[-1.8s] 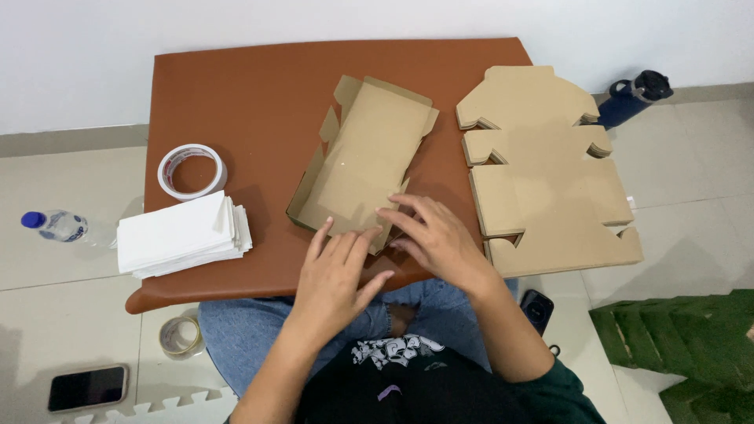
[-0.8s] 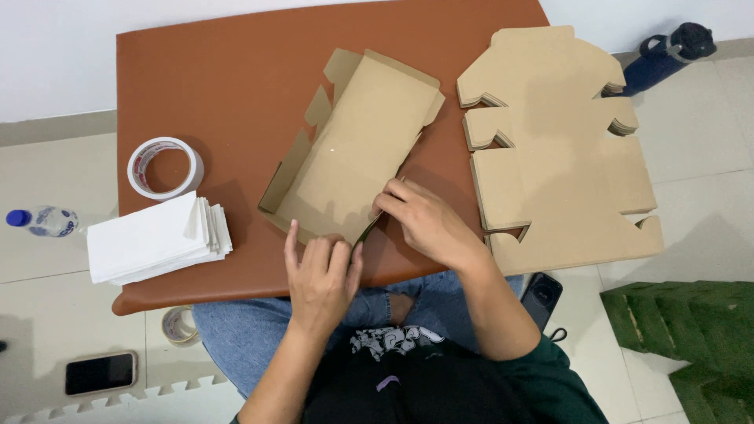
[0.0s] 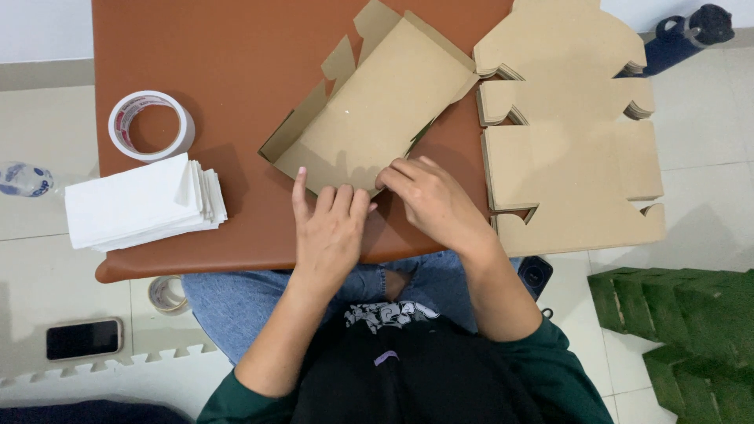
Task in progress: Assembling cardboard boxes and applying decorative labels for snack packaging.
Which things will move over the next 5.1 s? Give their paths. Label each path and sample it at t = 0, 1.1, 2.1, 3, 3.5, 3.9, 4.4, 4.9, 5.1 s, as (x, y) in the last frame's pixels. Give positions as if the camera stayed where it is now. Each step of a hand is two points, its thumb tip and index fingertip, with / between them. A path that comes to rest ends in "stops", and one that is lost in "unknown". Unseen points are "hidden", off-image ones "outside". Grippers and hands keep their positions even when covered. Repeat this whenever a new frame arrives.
floral cardboard snack box: (368, 113) (370, 117) (368, 116) (366, 116) (388, 126) (389, 125) (381, 124) (381, 127) (389, 125)
left hand: (376, 200)/(356, 206) (365, 198)/(357, 205) (363, 200)/(365, 196) (330, 210)/(348, 187) (361, 220)/(384, 207) (358, 197)/(358, 194) (343, 184)/(339, 187) (364, 192)/(361, 197) (380, 199)/(379, 195)
right hand: (397, 179)/(384, 187) (408, 168)/(399, 174) (395, 176)/(388, 186) (436, 149)/(418, 161) (378, 235)/(385, 184) (396, 210)/(388, 200) (396, 211)/(386, 204) (391, 211)/(384, 205) (384, 213)/(380, 202)

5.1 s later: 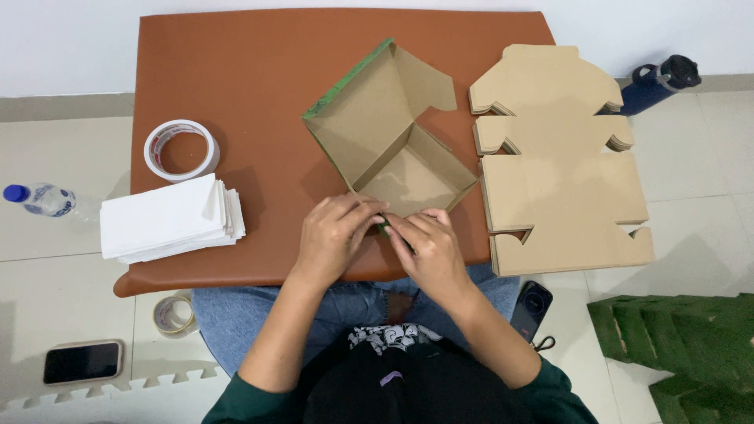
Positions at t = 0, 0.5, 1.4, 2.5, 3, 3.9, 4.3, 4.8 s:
white folded napkin: (161, 216) (161, 216) (161, 216) (197, 266) (335, 237) (382, 196) stops
left hand: (383, 214)/(383, 210) (370, 234)/(367, 214) (281, 256)/(276, 245) (137, 303)/(196, 256) (295, 253)/(289, 233) (345, 201)/(355, 196) (350, 204)/(356, 198) (310, 123)/(301, 106)
right hand: (387, 228)/(383, 218) (466, 213)/(446, 204) (385, 256)/(380, 244) (259, 271)/(245, 278) (402, 253)/(395, 240) (413, 186)/(410, 197) (403, 187)/(408, 203) (452, 105)/(458, 100)

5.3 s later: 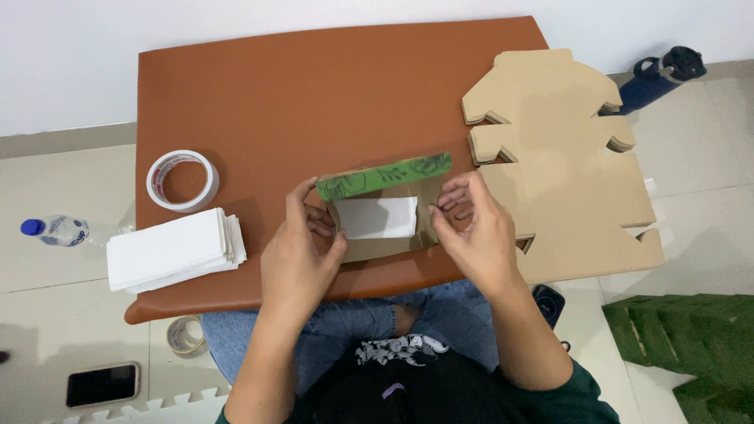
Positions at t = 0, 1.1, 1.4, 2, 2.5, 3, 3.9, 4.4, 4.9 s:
floral cardboard snack box: (383, 206) (381, 206) (381, 208) (375, 211) (377, 209) (300, 143) (206, 45) (199, 37) (190, 34)
left hand: (339, 240)/(311, 182) (342, 259)/(341, 239) (338, 261)/(343, 247) (330, 262)/(338, 256) (338, 263)/(320, 226) (251, 179)/(260, 170) (169, 80)/(156, 54) (159, 71)/(145, 48) (159, 98)/(146, 72)
right hand: (433, 211)/(447, 194) (441, 236)/(432, 224) (438, 239)/(430, 235) (432, 246)/(427, 241) (425, 247)/(434, 206) (358, 177)/(346, 142) (264, 75)/(255, 38) (253, 67)/(246, 31) (320, 153)/(325, 111)

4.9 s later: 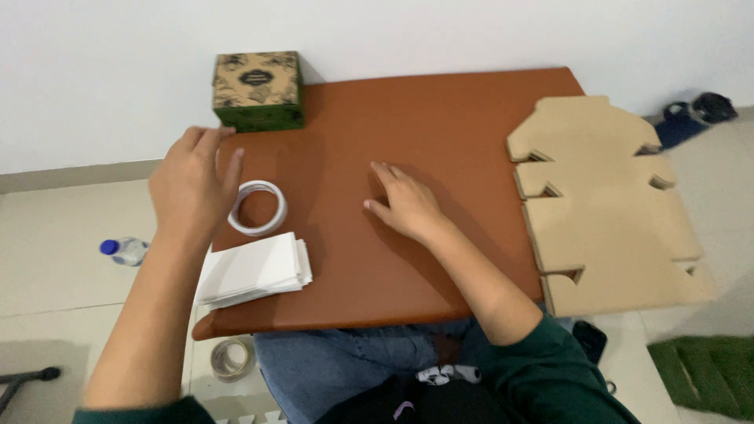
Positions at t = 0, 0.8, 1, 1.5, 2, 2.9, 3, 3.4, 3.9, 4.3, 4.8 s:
die-cut cardboard box blank with green print: (601, 205) (601, 205) (601, 205) (601, 205) (595, 208) (529, 188) (491, 202) (420, 217) (417, 209) (419, 207) (428, 212)
left hand: (238, 158)/(229, 136) (420, 288)/(416, 252) (490, 304)/(493, 270) (546, 325)/(548, 280) (555, 319)/(554, 278) (505, 273)/(518, 251) (453, 286)/(464, 263) (369, 327)/(371, 295) (387, 282)/(384, 280) (389, 264)/(381, 246) (378, 266)/(363, 230)
right hand: (372, 205)/(376, 166) (434, 312)/(439, 262) (526, 303)/(531, 253) (578, 324)/(575, 281) (581, 324)/(574, 281) (592, 272)/(571, 239) (543, 271)/(520, 248) (441, 304)/(427, 281) (481, 284)/(466, 275) (470, 264)/(471, 242) (412, 299)/(423, 252)

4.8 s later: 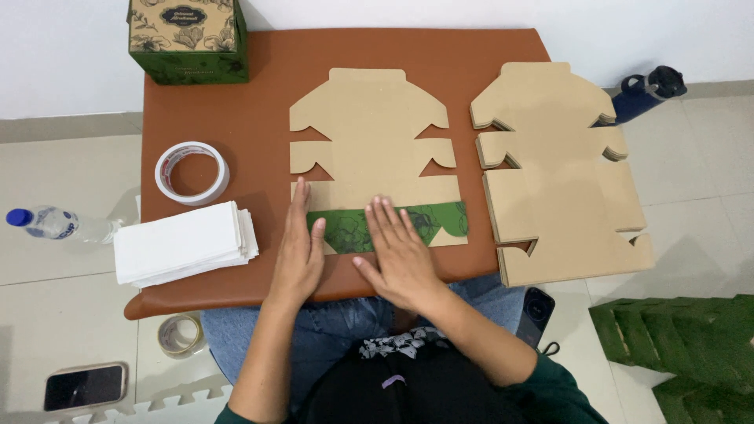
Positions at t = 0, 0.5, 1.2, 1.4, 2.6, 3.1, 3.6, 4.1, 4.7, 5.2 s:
die-cut cardboard box blank with green print: (375, 165) (372, 165) (378, 208) (379, 214) (378, 187) (374, 185) (370, 183) (372, 189) (377, 200) (373, 203)
left hand: (317, 221)/(300, 182) (333, 229)/(313, 186) (299, 307)/(328, 266) (294, 297)/(309, 275) (316, 208)/(300, 170) (344, 218)/(320, 175) (355, 226)/(329, 185) (404, 284)/(382, 247) (324, 233)/(304, 234) (316, 235)/(306, 225)
right hand: (355, 256)/(369, 208) (334, 261)/(340, 210) (443, 280)/(420, 249) (459, 276)/(442, 264) (338, 207)/(356, 167) (363, 196)/(375, 160) (412, 166)/(426, 118) (361, 146)/(372, 94) (366, 237)/(384, 191) (360, 230)/(368, 189)

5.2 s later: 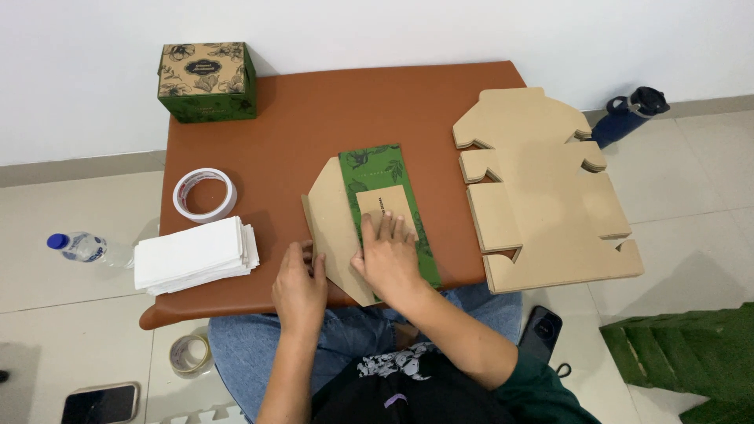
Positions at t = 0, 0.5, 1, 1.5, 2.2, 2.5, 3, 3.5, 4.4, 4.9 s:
die-cut cardboard box blank with green print: (370, 224) (380, 227) (368, 229) (374, 225) (374, 228) (378, 226) (374, 219) (387, 200) (386, 200) (362, 197)
left hand: (320, 257)/(311, 248) (291, 263)/(282, 253) (288, 258)/(266, 238) (407, 258)/(366, 208) (366, 194)/(345, 168) (364, 174)/(342, 146) (373, 263)/(344, 230) (381, 242)/(357, 209) (347, 252)/(330, 215) (315, 280)/(303, 246)
right hand: (362, 252)/(368, 213) (436, 228)/(430, 218) (396, 267)/(386, 240) (431, 228)/(424, 202) (383, 275)/(390, 229) (382, 275)/(389, 227) (394, 255)/(396, 207) (393, 229)/(416, 198) (347, 222)/(338, 195) (315, 272)/(307, 252)

